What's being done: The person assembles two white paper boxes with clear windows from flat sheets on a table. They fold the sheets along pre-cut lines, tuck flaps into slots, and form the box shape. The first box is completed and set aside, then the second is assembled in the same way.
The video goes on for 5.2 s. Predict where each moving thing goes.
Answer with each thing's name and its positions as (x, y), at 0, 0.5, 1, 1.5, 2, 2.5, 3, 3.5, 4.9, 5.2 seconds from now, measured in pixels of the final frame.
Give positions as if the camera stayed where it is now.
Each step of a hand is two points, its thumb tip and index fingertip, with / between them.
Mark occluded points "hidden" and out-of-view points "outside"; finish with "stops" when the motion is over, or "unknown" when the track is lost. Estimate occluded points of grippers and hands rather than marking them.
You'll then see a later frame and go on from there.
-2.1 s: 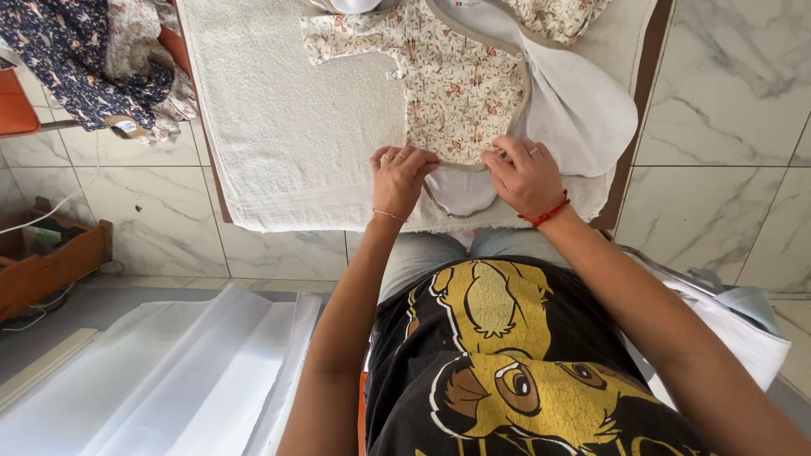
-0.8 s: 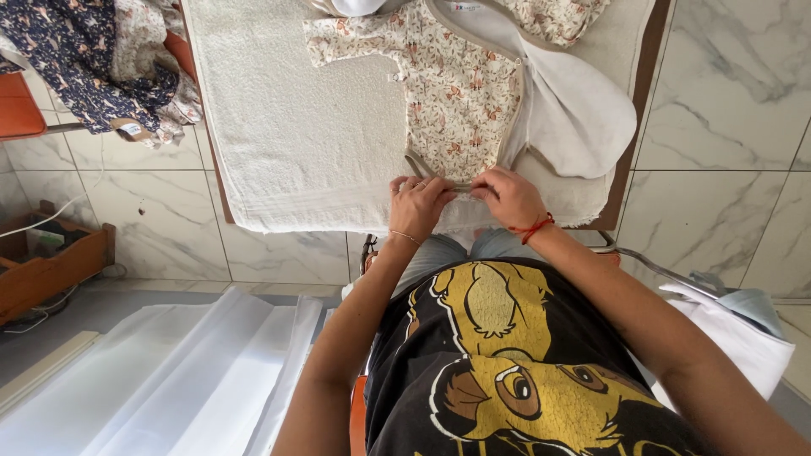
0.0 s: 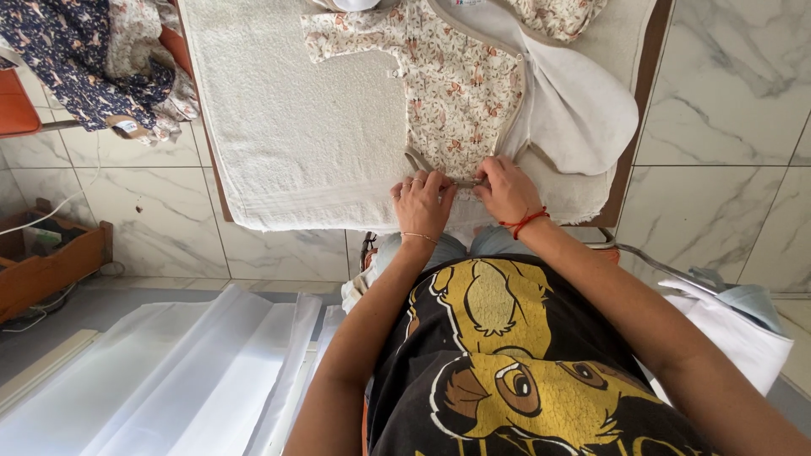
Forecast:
cream floral baby bodysuit: (482, 91) (486, 91) (486, 90) (485, 90) (485, 89) (483, 90) (485, 90) (487, 91) outside outside
small orange marking pencil: hidden (498, 160) (465, 180) (460, 183) (468, 178) (477, 172) (482, 185) (482, 187) hidden hidden
left hand: (454, 189)/(442, 187) (460, 193)/(462, 193) (449, 203)/(458, 195) (444, 203)/(455, 200) (443, 202)/(458, 197) (454, 194)/(449, 190) (454, 189)/(456, 189) (465, 196)/(471, 194) outside outside
right hand: (477, 190)/(480, 177) (487, 166)/(497, 159) (460, 184)/(462, 176) (461, 184)/(459, 183) (459, 188)/(460, 188) (477, 173)/(478, 167) (479, 188)/(482, 182) (478, 191)/(489, 191) outside outside

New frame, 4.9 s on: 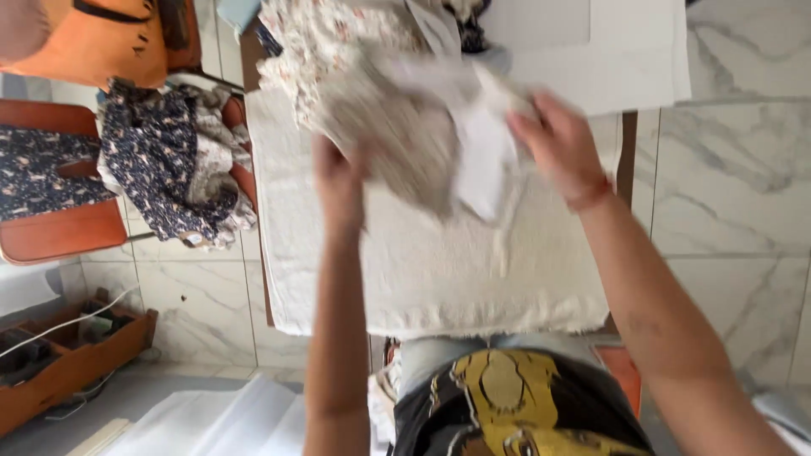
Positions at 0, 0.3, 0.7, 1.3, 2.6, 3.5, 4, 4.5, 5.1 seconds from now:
cream floral baby bodysuit: (424, 133) (371, 149) stops
white paper box with window: (570, 44) (570, 44) (581, 24) (581, 105) (511, 279) (517, 315) (503, 301) (493, 300) (505, 280)
left hand: (363, 139)/(345, 119) (350, 111)/(311, 98) (543, 131)/(543, 76) (526, 198)/(538, 176) (469, 333)/(476, 335) (395, 317)/(395, 298) (409, 320)/(404, 313) (410, 256)/(383, 234) (505, 264)/(485, 229)
right hand: (515, 116)/(520, 107) (531, 86)/(538, 80) (569, 172)/(578, 161) (556, 14)/(554, 13) (533, 226)/(542, 200) (544, 423)/(534, 418) (582, 333)/(614, 296) (580, 278)/(594, 264) (504, 255)/(521, 224)

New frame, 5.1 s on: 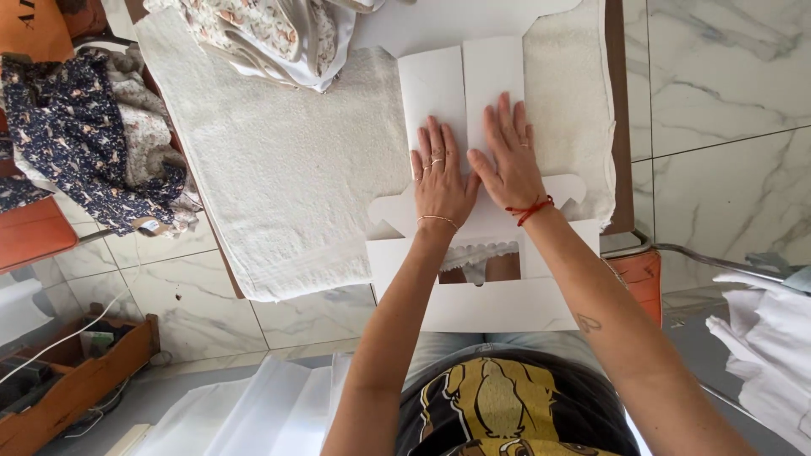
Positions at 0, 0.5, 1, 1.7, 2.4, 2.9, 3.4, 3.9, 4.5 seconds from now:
white paper box with window: (471, 171) (469, 162) (474, 163) (495, 51) (449, 119) (438, 164) (436, 157) (450, 162) (435, 158)
left hand: (478, 166)/(445, 127) (462, 130)/(426, 92) (427, 90)/(396, 70) (676, 33)/(677, 40) (506, 234)/(501, 196) (405, 257)/(437, 234) (439, 278)/(411, 266) (441, 267)/(414, 248) (438, 267)/(433, 235)
right hand: (472, 152)/(487, 108) (468, 155)/(481, 108) (514, 93)/(544, 78) (513, 286)/(505, 226) (541, 230)/(554, 214) (575, 225)/(586, 226) (505, 252)/(513, 223) (488, 255)/(484, 226) (484, 268)/(488, 226)

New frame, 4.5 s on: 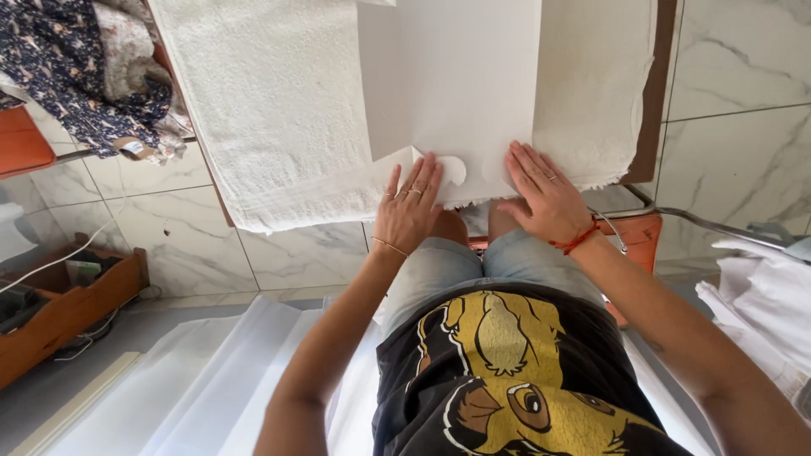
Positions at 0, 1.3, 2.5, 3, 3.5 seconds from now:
white paper box with window: (452, 76) (466, 25) (461, 41) (459, 72) (467, 50)
left hand: (443, 202)/(442, 166) (421, 123)/(414, 123) (458, 181)/(449, 157) (395, 99)/(352, 83) (444, 119)/(392, 61)
right hand: (493, 204)/(504, 156) (546, 121)/(551, 107) (606, 135)/(630, 107) (536, 45)/outside (489, 74)/(523, 23)

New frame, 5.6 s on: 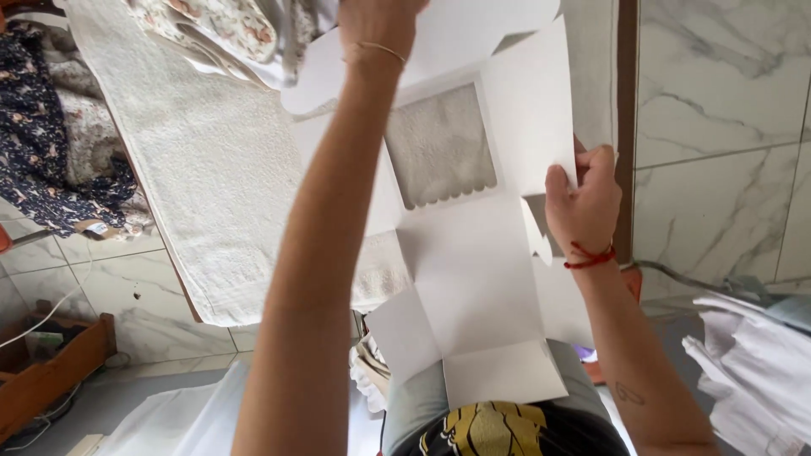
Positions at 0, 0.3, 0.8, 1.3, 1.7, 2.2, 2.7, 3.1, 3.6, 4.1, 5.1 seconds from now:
white paper box with window: (459, 215) (455, 223) (438, 222) (449, 230) (462, 220) (466, 210) (464, 213) (464, 219) (468, 216) (449, 133) (435, 148)
left hand: (403, 8)/(417, 15) (431, 39)/outside (364, 180)/(294, 150) (437, 170)/(383, 130) (411, 144)/(392, 111) (369, 100)/(337, 105) (398, 101)/(346, 73) (406, 94)/(362, 59) (376, 66)/(348, 53) outside (587, 239)/(531, 191)
right hand: (563, 170)/(576, 175) (471, 211)/(491, 191) (462, 162)/(450, 117) (464, 174)/(455, 126) (481, 109)/(486, 85) (509, 23)/outside (455, 51)/outside (418, 77)/(470, 11) (493, 35)/(499, 16) (556, 3)/outside (508, 306)/(517, 310)

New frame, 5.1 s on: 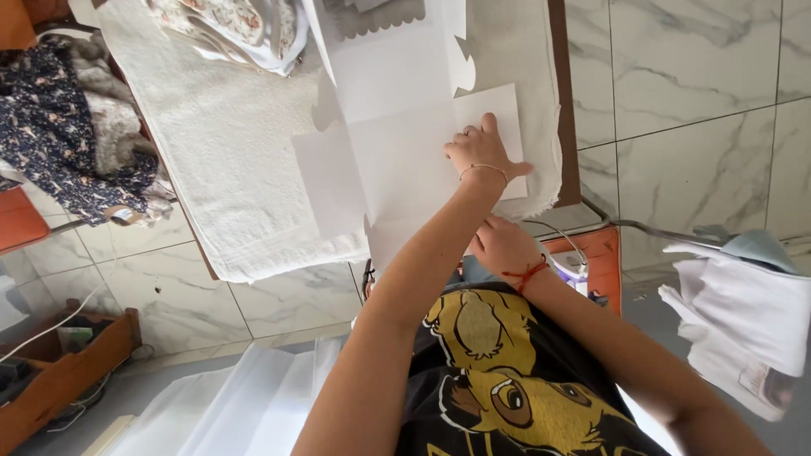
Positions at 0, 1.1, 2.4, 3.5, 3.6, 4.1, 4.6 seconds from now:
white paper box with window: (403, 108) (400, 123) (390, 143) (420, 144) (422, 143) (419, 129) (410, 99)
left hand: (534, 175)/(486, 139) (464, 175)/(462, 160) (303, 233)/(323, 197) (389, 196)/(371, 191) (389, 196)/(374, 192) (372, 201)/(387, 202) (497, 123)/(461, 108)
right hand: (473, 236)/(481, 240) (478, 226)/(484, 217) (346, 235)/(352, 181) (374, 268)/(381, 262) (371, 258)/(373, 247) (367, 239)/(376, 224) (498, 51)/(493, 48)

